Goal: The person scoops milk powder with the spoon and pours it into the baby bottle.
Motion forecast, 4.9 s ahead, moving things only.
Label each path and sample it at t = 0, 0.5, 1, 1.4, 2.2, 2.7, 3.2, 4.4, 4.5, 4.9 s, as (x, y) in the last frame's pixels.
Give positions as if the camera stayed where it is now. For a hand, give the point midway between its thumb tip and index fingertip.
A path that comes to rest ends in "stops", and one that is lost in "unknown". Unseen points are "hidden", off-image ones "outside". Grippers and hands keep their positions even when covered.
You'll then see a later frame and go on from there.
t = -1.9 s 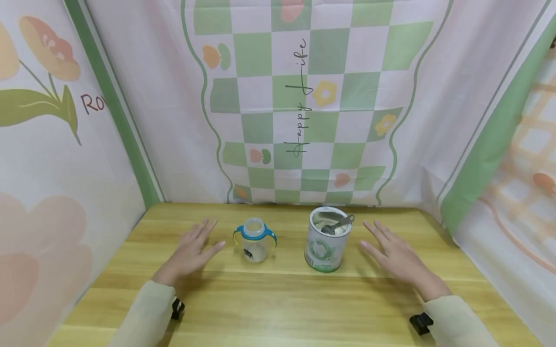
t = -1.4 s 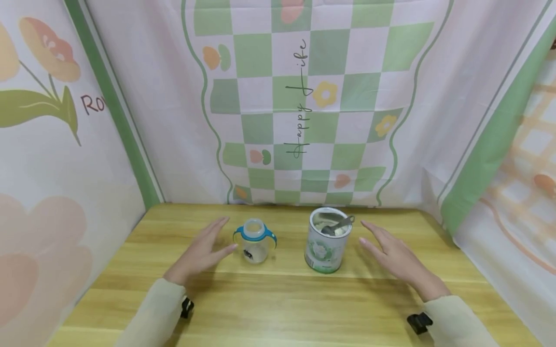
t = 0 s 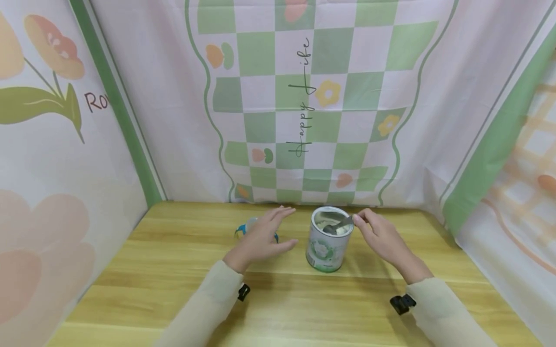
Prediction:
metal measuring spoon: (339, 225) (339, 225) (339, 225) (338, 225) (338, 225) (336, 220) (333, 221) (325, 226) (326, 226) (331, 223)
left hand: (308, 225) (326, 228) (334, 223) (339, 220) (343, 224) stops
right hand: (365, 219) (364, 217) (361, 217) (363, 220) (362, 220) (356, 217) (352, 218) (343, 223) (344, 223) (350, 220)

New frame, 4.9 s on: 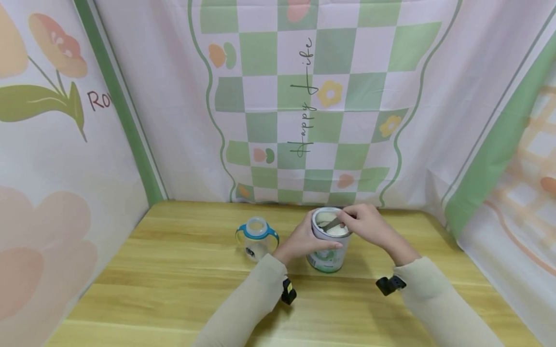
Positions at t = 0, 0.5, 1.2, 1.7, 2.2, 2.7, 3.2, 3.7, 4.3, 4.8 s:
metal measuring spoon: (332, 224) (337, 224) (341, 220) (342, 222) (342, 221) (342, 219) (340, 215) (333, 210) (315, 208) (296, 209)
left hand: (343, 225) (344, 225) (343, 225) (343, 225) (344, 226) (343, 224) (338, 220) (331, 215) (314, 213) (292, 214)
right hand: (351, 221) (364, 221) (368, 219) (369, 220) (372, 218) (371, 216) (370, 212) (363, 207) (344, 206) (322, 205)

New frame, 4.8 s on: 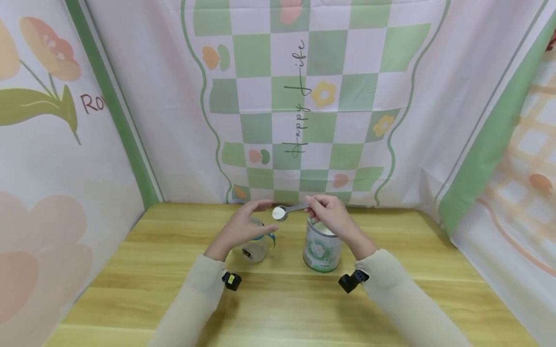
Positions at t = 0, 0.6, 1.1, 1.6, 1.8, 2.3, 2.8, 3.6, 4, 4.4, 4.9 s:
metal measuring spoon: (291, 209) (273, 211) (263, 215) (260, 220) (261, 220) stops
left hand: (287, 214) (271, 224) (267, 227) stops
right hand: (317, 205) (297, 207) (287, 211) (283, 216) (281, 217) (278, 221) (279, 228) (280, 233) (282, 233) (280, 232) (281, 227)

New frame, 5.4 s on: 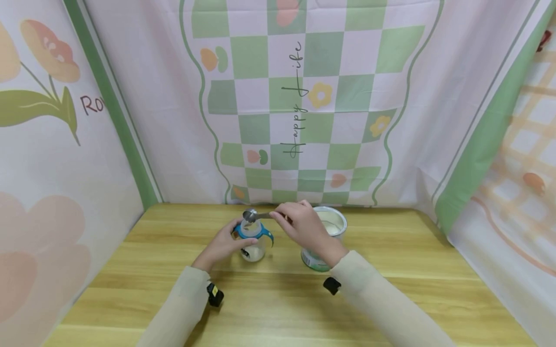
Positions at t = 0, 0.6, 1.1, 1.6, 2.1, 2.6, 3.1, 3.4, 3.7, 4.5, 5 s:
metal measuring spoon: (261, 216) (278, 210) (293, 207) (307, 206) (322, 205) (331, 210) (333, 216) (334, 220) (334, 221) (332, 221) (327, 223)
left hand: (264, 227) (265, 228) (265, 226) (271, 221) (282, 215) (304, 215) (319, 220) (324, 220) (327, 221) (333, 220) (335, 221)
right hand: (283, 218) (303, 212) (317, 209) (332, 207) (347, 208) (358, 213) (358, 216) (354, 216) (351, 216) (349, 217) (342, 220)

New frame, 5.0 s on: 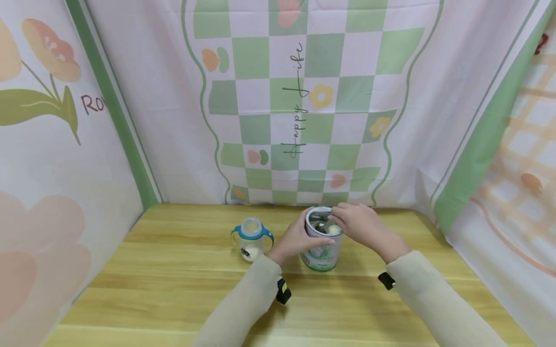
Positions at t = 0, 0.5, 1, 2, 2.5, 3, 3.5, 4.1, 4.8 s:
right hand: (343, 220) (342, 224) (341, 229) (348, 222) (354, 219) (358, 215) (364, 220) (365, 220) (364, 215)

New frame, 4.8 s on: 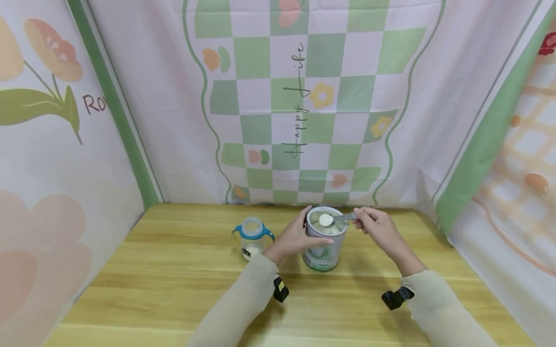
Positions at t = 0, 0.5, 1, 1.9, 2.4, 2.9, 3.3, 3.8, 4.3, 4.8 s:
metal measuring spoon: (338, 218) (337, 214) (330, 210) (305, 208) (289, 210) (279, 210) (270, 210) (266, 214) (263, 217) (260, 222)
left hand: (332, 221) (323, 217) (313, 209) (293, 209) (279, 212) (268, 218) (268, 225) (267, 227) unknown
right hand: (366, 215) (366, 213) (360, 209) (334, 207) (316, 207) (305, 208) (296, 207) (290, 211) (286, 216) (281, 220)

